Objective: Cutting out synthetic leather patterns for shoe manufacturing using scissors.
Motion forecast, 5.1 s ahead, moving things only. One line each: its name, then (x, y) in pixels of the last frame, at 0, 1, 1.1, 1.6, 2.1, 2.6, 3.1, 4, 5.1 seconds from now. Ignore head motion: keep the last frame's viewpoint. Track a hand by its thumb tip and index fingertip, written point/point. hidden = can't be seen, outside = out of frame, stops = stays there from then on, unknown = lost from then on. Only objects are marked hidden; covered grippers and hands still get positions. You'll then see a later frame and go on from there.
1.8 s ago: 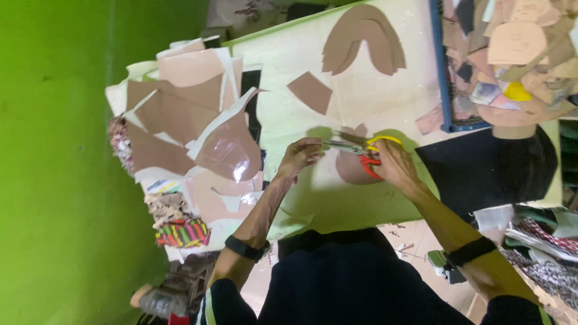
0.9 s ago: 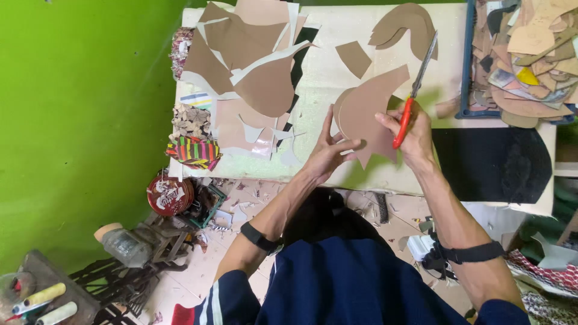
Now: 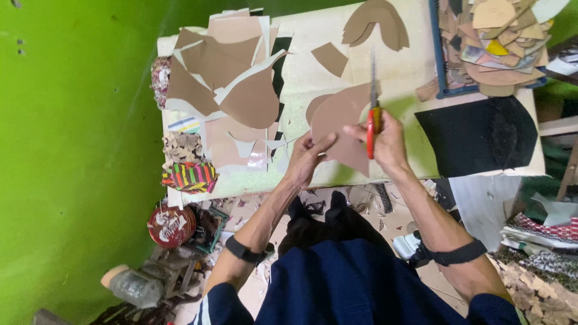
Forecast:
scissors with red and yellow handles: (374, 107) (293, 121) (286, 130) (262, 125) (292, 165) (278, 175) (264, 171) (264, 169) (268, 171)
glossy pinkish-tan curved leather piece: (343, 125) (239, 123) (236, 142) (253, 179) (238, 165) (235, 173) (218, 169) (225, 181) (190, 132)
left hand: (331, 138)/(335, 132) (239, 148)/(213, 114) (228, 150)/(163, 122) (262, 171)/(230, 113) (238, 158)/(223, 124) (233, 169)/(219, 135) (217, 168)/(207, 135) (227, 181)/(223, 152) (217, 149)/(208, 123)
right hand: (348, 130)/(366, 125) (276, 159)/(294, 143) (275, 163)/(290, 145) (261, 159)/(264, 131) (288, 183)/(290, 176) (266, 203)/(285, 180) (255, 195)/(277, 189) (255, 190)/(273, 183) (259, 193)/(271, 182)

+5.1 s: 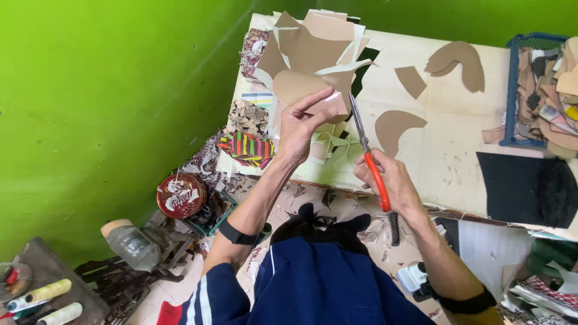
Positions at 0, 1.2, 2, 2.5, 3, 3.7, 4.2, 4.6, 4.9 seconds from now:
scissors with red and yellow handles: (367, 152) (367, 149) (368, 148) (369, 150) (373, 157) (380, 153) (377, 158) (369, 153) (371, 153)
glossy pinkish-tan curved leather piece: (312, 92) (317, 68) (329, 63) (334, 57) (345, 63) (364, 75) (361, 82) (369, 97) (367, 97)
left hand: (331, 115)/(329, 90) (343, 119)/(335, 72) (351, 120)/(337, 67) (345, 123)/(337, 65) (343, 115)/(340, 59) (354, 132)/(358, 69) (339, 115)/(344, 69) (344, 129)/(354, 85) (340, 129)/(352, 86)
right hand: (355, 167)/(360, 164) (352, 169)/(369, 174) (355, 168)/(372, 173) (354, 173)/(379, 177) (361, 176)/(376, 181) (368, 173)/(381, 177) (367, 179)/(379, 182) (361, 169)/(369, 177) (363, 172)/(372, 174)

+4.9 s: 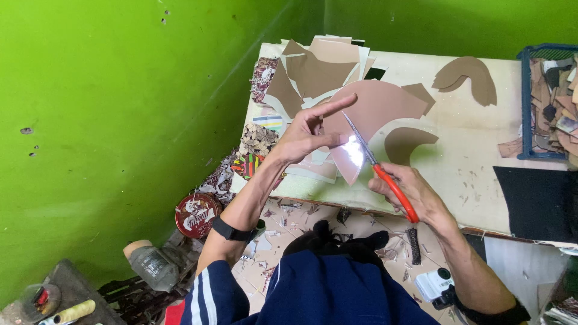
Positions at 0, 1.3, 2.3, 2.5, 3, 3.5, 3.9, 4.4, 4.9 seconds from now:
scissors with red and yellow handles: (375, 165) (383, 171) (381, 180) (383, 180) (385, 169) (384, 175) (385, 170) (385, 162) (385, 165)
glossy pinkish-tan curved leather piece: (366, 112) (372, 109) (368, 127) (372, 123) (373, 115) (369, 124) (370, 117) (380, 127) (373, 133)
left hand: (342, 143)/(351, 102) (348, 131)/(347, 93) (344, 144)/(361, 103) (347, 143)/(361, 102) (352, 138)/(353, 93) (346, 140)/(360, 100) (351, 134)/(355, 93) (359, 131)/(350, 89) (355, 130)/(350, 86)
right hand: (368, 184)/(377, 186) (386, 179)/(375, 186) (380, 183)/(372, 191) (388, 187)/(376, 193) (377, 180)/(382, 190) (383, 185)/(369, 186) (392, 184)/(377, 186) (386, 179)/(379, 183) (376, 180)/(383, 188)

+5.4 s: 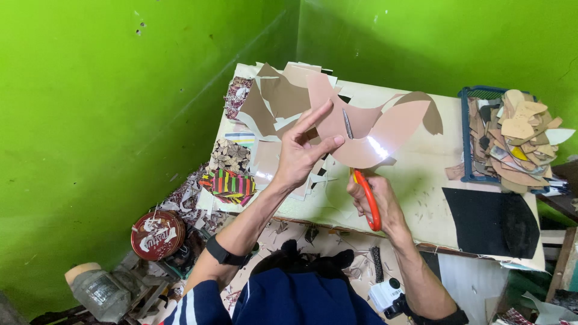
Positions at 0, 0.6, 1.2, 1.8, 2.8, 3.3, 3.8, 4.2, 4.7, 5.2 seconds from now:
scissors with red and yellow handles: (358, 172) (355, 170) (358, 170) (356, 171) (345, 178) (343, 166) (344, 164) (344, 163) (347, 166) (352, 172)
glossy pinkish-tan curved leather piece: (354, 146) (345, 148) (347, 159) (340, 160) (321, 161) (321, 158) (322, 159) (322, 160) (321, 157) (319, 166)
left hand: (340, 143)/(332, 103) (333, 133)/(324, 104) (341, 144)/(336, 114) (333, 143)/(330, 112) (316, 134)/(314, 112) (328, 146)/(327, 123) (330, 150)/(331, 125) (329, 151)/(330, 125) stops
right hand: (350, 186)/(354, 196) (342, 188)/(353, 194) (342, 176)/(345, 178) (338, 180)/(346, 181) (341, 190)/(340, 199) (339, 179)/(334, 180) (334, 178)/(338, 180) (334, 176)/(338, 182) (335, 182)/(343, 187) (337, 188)/(352, 193)

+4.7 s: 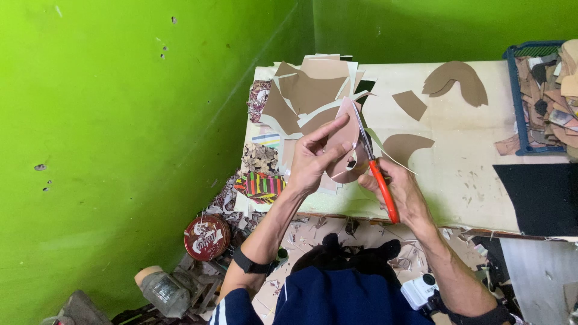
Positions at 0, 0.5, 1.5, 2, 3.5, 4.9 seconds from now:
scissors with red and yellow handles: (372, 161) (378, 166) (404, 145) (400, 141) (367, 178) (374, 178)
glossy pinkish-tan curved leather piece: (341, 155) (341, 165) (342, 189) (343, 194) (333, 108) (340, 113)
left hand: (348, 148)/(346, 118) (346, 150)/(348, 121) (353, 180)/(348, 125) (348, 187)/(361, 141) (328, 119)/(342, 108) (335, 123)/(350, 116)
right hand: (360, 179)/(370, 183) (364, 185)/(381, 188) (369, 174)/(386, 157) (380, 169)/(388, 159) (359, 195)/(364, 197) (359, 193)/(377, 196)

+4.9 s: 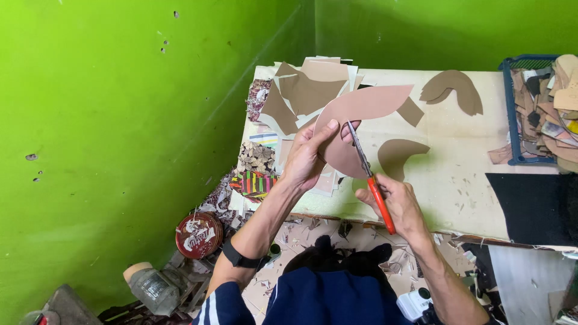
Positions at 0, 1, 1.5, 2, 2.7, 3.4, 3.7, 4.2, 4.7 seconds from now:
scissors with red and yellow handles: (370, 178) (380, 181) (382, 183) (386, 186) (384, 180) (387, 182) (391, 183) stops
glossy pinkish-tan curved leather piece: (339, 112) (347, 114) (350, 117) (349, 123) (358, 110) (360, 113) (359, 115) (366, 121) (365, 114)
left hand: (333, 122)/(348, 115) (337, 125)/(352, 120) (341, 125)/(356, 124) (344, 130)/(357, 132) (340, 124)/(353, 125) (344, 123)/(356, 128) (346, 124)/(358, 128) (349, 128)/(358, 135) (343, 127)/(358, 130)
right hand: (355, 192)/(373, 196) (366, 196)/(390, 202) (368, 201)/(386, 203) (372, 203)/(394, 206) (372, 197)/(388, 204) (373, 198)/(390, 202) (375, 200)/(399, 203) (377, 204)/(398, 203) (378, 203)/(400, 206)

